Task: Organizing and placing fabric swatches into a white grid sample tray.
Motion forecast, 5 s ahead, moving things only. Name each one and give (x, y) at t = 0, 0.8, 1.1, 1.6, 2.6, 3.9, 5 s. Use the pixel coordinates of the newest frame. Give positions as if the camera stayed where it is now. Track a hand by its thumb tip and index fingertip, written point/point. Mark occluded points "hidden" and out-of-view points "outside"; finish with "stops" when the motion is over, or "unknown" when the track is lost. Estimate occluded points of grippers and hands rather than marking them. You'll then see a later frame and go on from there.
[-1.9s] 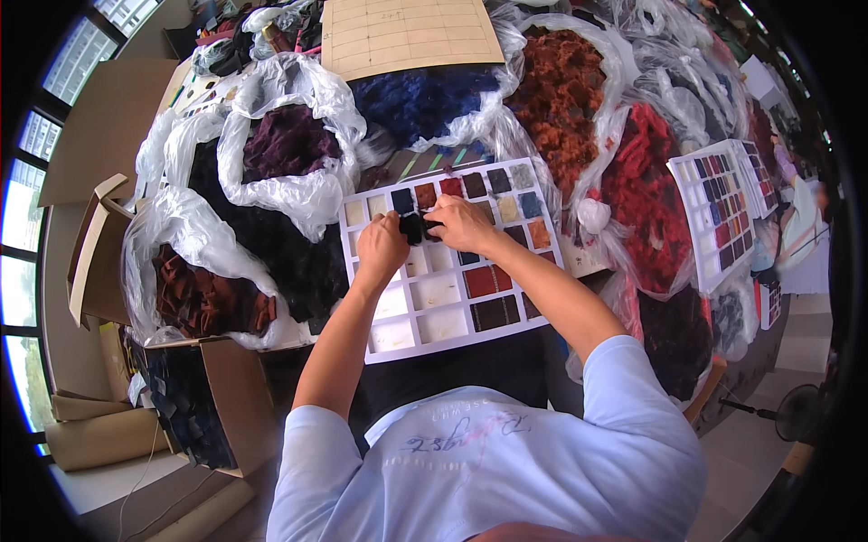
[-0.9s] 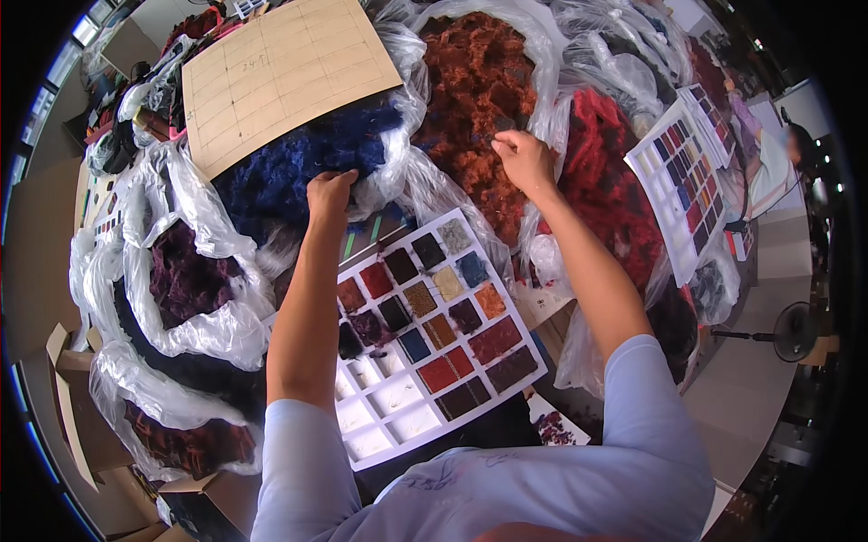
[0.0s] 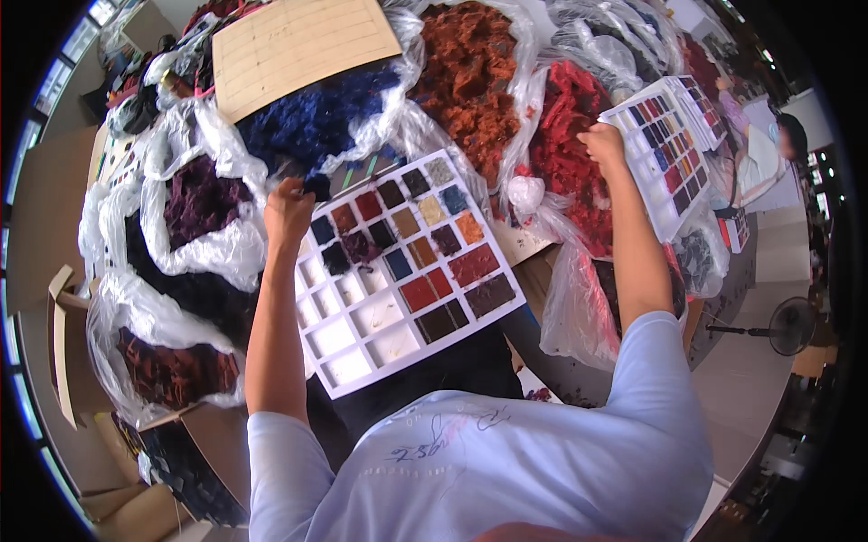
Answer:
blue fuzzy swatch: (316, 187) (365, 269) (367, 266) (335, 281) hidden (354, 267) (354, 267)
orange fuzzy swatch: (585, 137) (383, 262) (386, 258) (358, 264) hidden (379, 256) (379, 256)
large red swatch: hidden hidden hidden hidden (568, 185) (504, 234) (519, 234)
left hand: (311, 192)/(304, 182) (358, 256)/(361, 250) (365, 268)/(367, 259) (329, 293)/(331, 276) (366, 263)/(363, 255) (512, 217)/(508, 208) (515, 224)/(509, 218)
right hand: (576, 134)/(579, 135) (393, 256)/(392, 242) (400, 254)/(399, 244) (365, 273)/(373, 270) (568, 181)/(576, 178) (611, 267)/(619, 262) (642, 287)/(650, 283)

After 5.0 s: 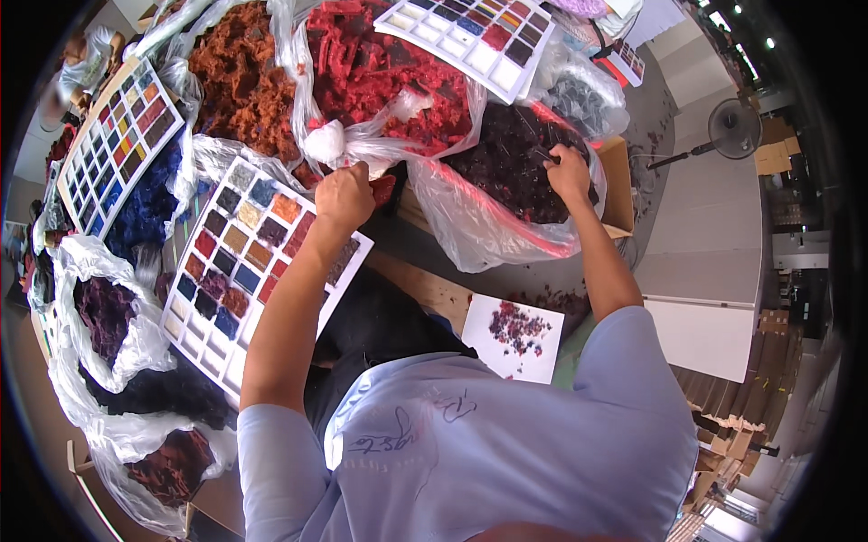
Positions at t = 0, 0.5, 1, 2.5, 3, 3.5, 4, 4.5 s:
white grid sample tray: (255, 278) (255, 278) (255, 278) (281, 266) (317, 228) (498, 37) (510, 21) (510, 21)
white grid tray with blue and black cells: (119, 146) (119, 146) (119, 146) (119, 146) (119, 146) (119, 146) (110, 161) (129, 174)
large red swatch: (381, 190) (281, 288) (281, 317) (288, 306) (288, 306) (288, 306) hidden hidden
large dark brown swatch: (553, 159) (450, 188) (325, 321) (314, 328) (314, 328) (314, 328) hidden hidden
left hand: (364, 186)/(357, 183) (262, 303)/(259, 300) (261, 328)/(261, 330) (257, 368)/(247, 366) (305, 384)/(310, 387) (166, 216)/(173, 216) (102, 229)/(113, 228) (128, 225)/(127, 228)
right hand: (546, 166)/(552, 157) (469, 205)/(461, 188) (331, 303)/(322, 319) (396, 222)/(403, 204) (413, 218)/(401, 195) (592, 66)/(575, 58) (574, 58)/(574, 60) (396, 154)/(378, 154)

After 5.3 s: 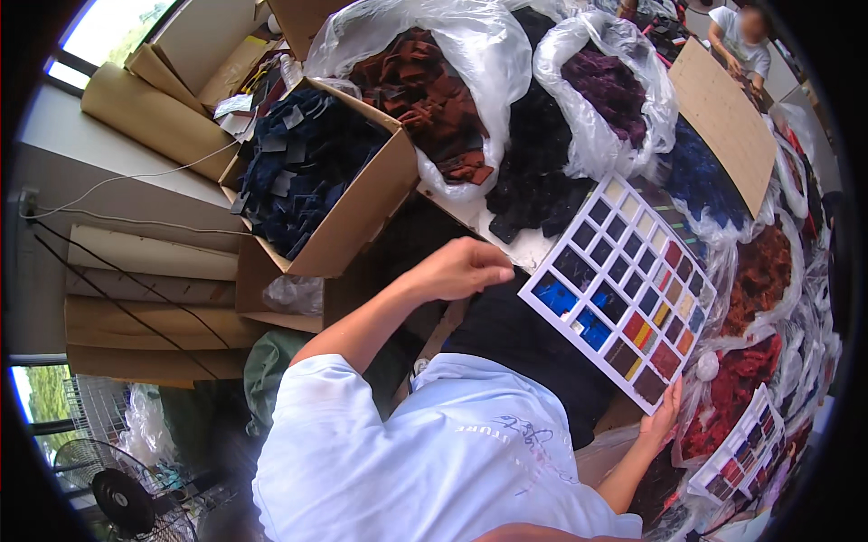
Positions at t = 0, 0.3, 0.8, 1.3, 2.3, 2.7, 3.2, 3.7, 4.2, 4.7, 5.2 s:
dark navy swatch: hidden (310, 135) hidden hidden (619, 196) (630, 200) (629, 202) (628, 203) (645, 216) stops
rust brown swatch: hidden hidden hidden (433, 94) (653, 229) (653, 211) (648, 213) (650, 210) (656, 220) (659, 232) (659, 232)
left hand: (504, 273)/(502, 270) (326, 152)/(321, 146) (426, 97)/(422, 87) (435, 102)/(426, 98) (601, 203)/(607, 196) (611, 205)/(614, 197) (603, 209)/(611, 197) (602, 213)/(610, 209) (541, 163)/(541, 157) (501, 184)/(498, 174) (501, 193)/(492, 171)
right hand: (669, 386)/(676, 371) (680, 382)/(685, 373) (636, 264)/(642, 249) (600, 278)/(600, 268) (630, 240)/(626, 241) (629, 223)/(639, 216) (624, 228)/(630, 229) (630, 236)/(626, 217) (645, 241)/(638, 229) (632, 145)/(628, 140) (636, 148)/(630, 145)

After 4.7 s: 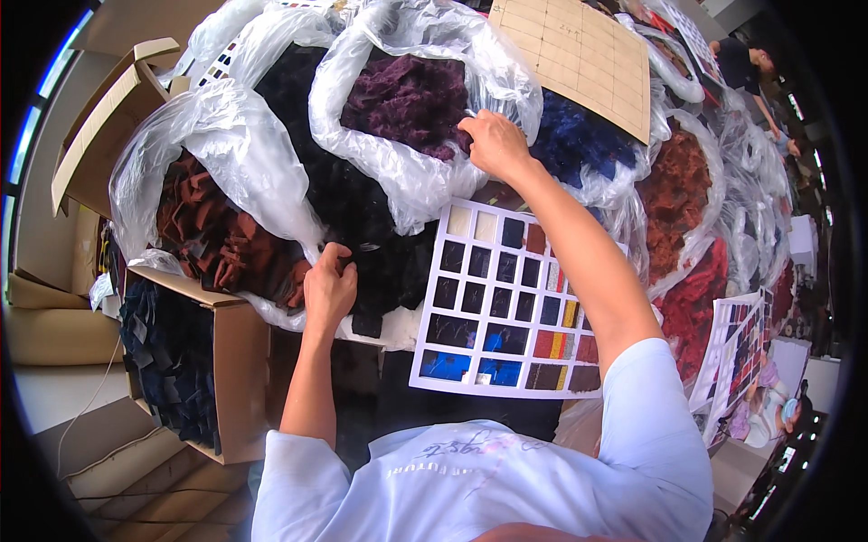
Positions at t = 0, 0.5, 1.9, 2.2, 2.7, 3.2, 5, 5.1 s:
black fuzzy swatch: (345, 260) (342, 269) (339, 328) (339, 355) (330, 374) (390, 316) (482, 251) (482, 251)
purple fuzzy swatch: (461, 137) (470, 136) (364, 309) (366, 334) (353, 348) (529, 266) (498, 255) (493, 257)
left hand: (351, 264)/(343, 254) (355, 275)/(335, 255) (347, 330)/(342, 319) (348, 354)/(345, 352) (343, 376)/(346, 380) (393, 314)/(391, 323) (545, 155)/(547, 150) (549, 139)/(536, 132)
right hand: (475, 137)/(469, 132) (482, 137)/(473, 137) (367, 305)/(370, 300) (367, 331)/(375, 336) (356, 352)/(364, 349) (532, 274)/(541, 274) (501, 273)/(497, 263) (557, 246)/(557, 237)

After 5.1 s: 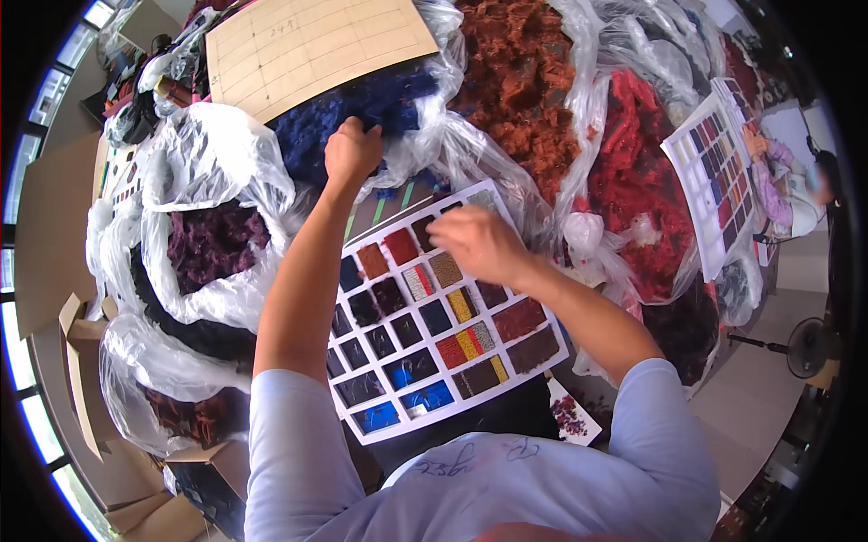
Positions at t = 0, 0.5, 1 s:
blue fuzzy swatch: hidden (343, 132) (348, 193)
orange fuzzy swatch: hidden (511, 106) (573, 111)
left hand: (374, 129)/(361, 131) (356, 139)/(337, 128) (341, 204)/(341, 182)
right hand: (439, 241)/(436, 230) (508, 111)/(511, 95) (570, 115)/(572, 115)

